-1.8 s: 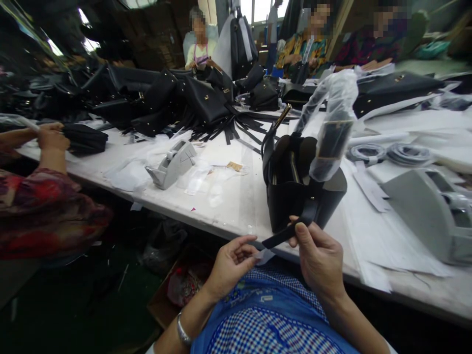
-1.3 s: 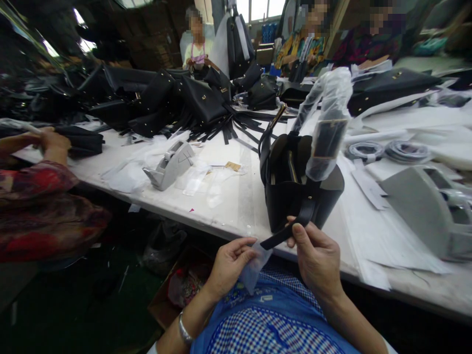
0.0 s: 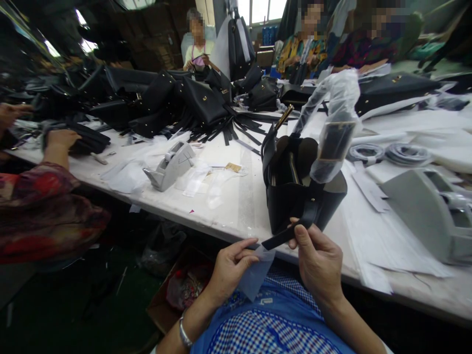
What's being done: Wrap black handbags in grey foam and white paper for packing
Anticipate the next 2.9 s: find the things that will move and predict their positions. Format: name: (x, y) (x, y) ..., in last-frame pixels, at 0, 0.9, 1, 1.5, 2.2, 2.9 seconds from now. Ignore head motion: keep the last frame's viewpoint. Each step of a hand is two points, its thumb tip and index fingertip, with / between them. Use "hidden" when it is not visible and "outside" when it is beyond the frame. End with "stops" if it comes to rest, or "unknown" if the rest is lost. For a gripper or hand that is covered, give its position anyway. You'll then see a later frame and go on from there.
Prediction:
black handbag with wrapped handle: (303, 184) (300, 179) (302, 179) (299, 181) (294, 187) (295, 189)
small translucent plastic sleeve: (256, 272) (284, 239) (289, 235) (291, 234) (292, 217) (287, 242)
left hand: (258, 255)/(257, 241) (290, 214)/(283, 204) (294, 208)/(288, 199) (291, 218)/(291, 220) (291, 231)/(300, 220) (271, 233)/(274, 229)
right hand: (296, 229)/(289, 220) (306, 222)/(296, 230) (306, 218)/(296, 222) (299, 212)/(294, 223) (299, 202)/(299, 226) (299, 205)/(299, 227)

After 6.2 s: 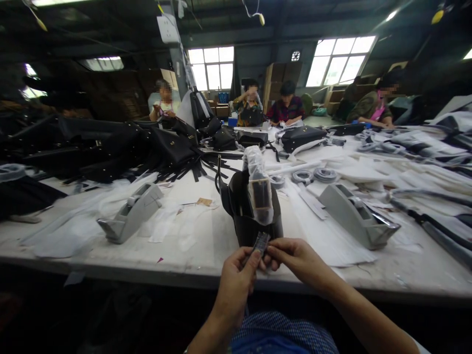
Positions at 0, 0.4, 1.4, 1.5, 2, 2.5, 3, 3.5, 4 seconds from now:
black handbag with wrapped handle: (256, 211) (254, 211) (246, 209) (246, 208) (250, 209) (251, 216) (252, 208) (249, 208) (248, 207)
small translucent plastic sleeve: (260, 246) (261, 245) (253, 251) (253, 250) (257, 251) (252, 246) (282, 242) hidden hidden
left hand: (260, 249)/(263, 260) (263, 250)/(266, 263) (257, 252)/(261, 266) (256, 251)/(261, 265) (256, 252)/(260, 264) (255, 241)/(260, 248) (230, 242)/(241, 246) (242, 239)/(230, 220) (241, 239)/(239, 235)
right hand: (265, 247)/(264, 261) (262, 245)/(262, 258) (248, 245)/(246, 251) (248, 247)/(245, 251) (259, 274)/(240, 255) (263, 168)/(249, 176) (239, 96)/(243, 122) (241, 123)/(248, 137) (252, 234)/(252, 240)

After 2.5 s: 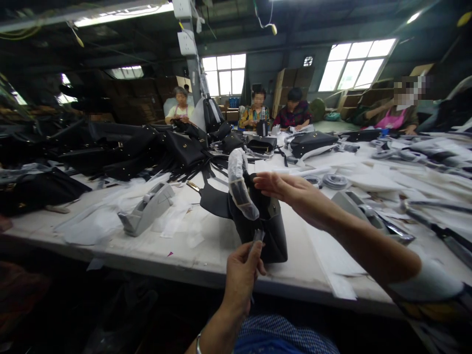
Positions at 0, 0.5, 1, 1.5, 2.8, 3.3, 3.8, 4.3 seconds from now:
black handbag with wrapped handle: (257, 217) (258, 209) (255, 210) (254, 209) (258, 207) (256, 211) (256, 209) (254, 207)
small translucent plastic sleeve: (257, 246) (286, 242) hidden hidden hidden hidden hidden hidden
small translucent plastic sleeve: hidden hidden hidden hidden (221, 253) (226, 264) (215, 283) (213, 289)
left hand: (260, 241)/(264, 249) (237, 239)/(246, 245) (247, 239)/(237, 221) (247, 239)/(245, 236) (225, 241)/(226, 243) (232, 243)/(230, 245) (222, 271)/(216, 263) (222, 275)/(219, 262)
right hand: (270, 172)/(256, 179) (250, 106)/(253, 129) (251, 130)/(257, 143) (257, 234)/(257, 240) (244, 234)/(244, 246) (244, 239)/(251, 254) (248, 228)/(242, 227) (244, 227)/(238, 225)

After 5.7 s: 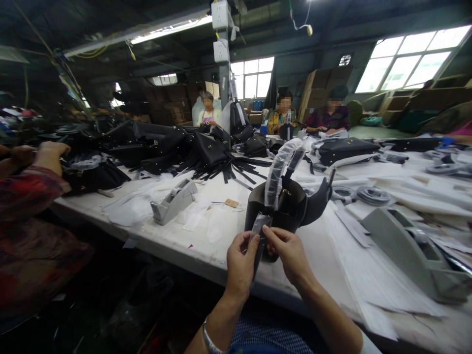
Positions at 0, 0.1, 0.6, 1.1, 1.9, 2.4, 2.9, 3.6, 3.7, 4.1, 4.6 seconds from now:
small translucent plastic sleeve: (258, 243) (259, 241) (260, 234) (253, 258) (256, 239) (256, 240) (257, 238) (257, 242) (255, 242) (256, 250) (257, 251)
left hand: (258, 237)/(258, 236) (258, 238)/(259, 233) (260, 247)/(263, 239) (246, 242)/(249, 240) (262, 243)/(254, 239) (264, 243)/(255, 241) (265, 244)/(254, 242) (262, 244)/(260, 243) (261, 244)/(261, 244) (258, 246)/(256, 254) (262, 247)/(263, 259)
right hand: (265, 227)/(266, 244) (266, 226)/(267, 243) (262, 227)/(262, 243) (265, 224)/(263, 242) (397, 233)/(390, 230) (468, 247)/(460, 252) outside (270, 242)/(269, 249) (261, 236)/(262, 246) (265, 246)/(261, 253) (260, 242)/(257, 247)

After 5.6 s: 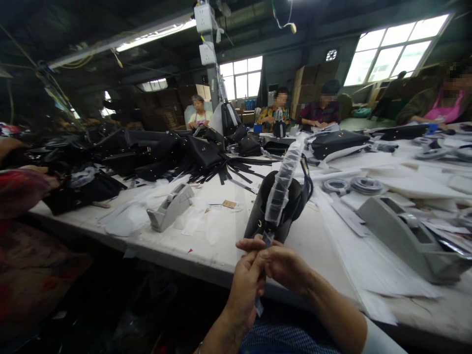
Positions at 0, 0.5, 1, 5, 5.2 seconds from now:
black handbag with wrapped handle: hidden hidden hidden (285, 207) (309, 223)
left hand: (264, 249)/(266, 263) (260, 248)/(263, 267) (262, 248)/(267, 256) (311, 105)/(311, 102) (312, 128)/(310, 130)
right hand: (264, 255)/(254, 247) (261, 248)/(260, 247) (261, 248)/(257, 256) (309, 223)/(296, 217) unknown

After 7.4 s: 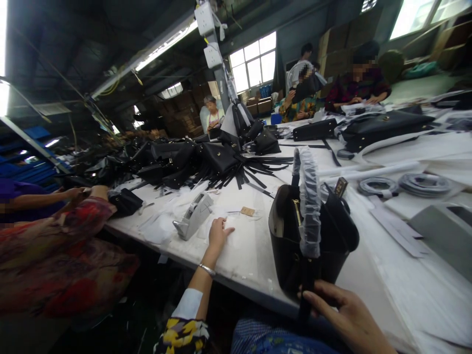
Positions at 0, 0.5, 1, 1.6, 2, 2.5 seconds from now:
black handbag with wrapped handle: (311, 244) (311, 243) (310, 241) (309, 234) (305, 235) (314, 236)
small translucent plastic sleeve: (229, 234) (228, 229) (216, 224) (281, 295) (283, 300) (272, 311)
left hand: (230, 223)/(226, 219) (221, 211)/(219, 210) (218, 204)/(219, 206) (288, 296)/(284, 293) (284, 295)/(287, 291) (276, 313)/(268, 307)
right hand: (304, 291)/(306, 305) (304, 292)/(306, 305) (304, 292)/(307, 306) (299, 296)/(302, 323) (296, 298)/(294, 307) (307, 297)/(300, 288)

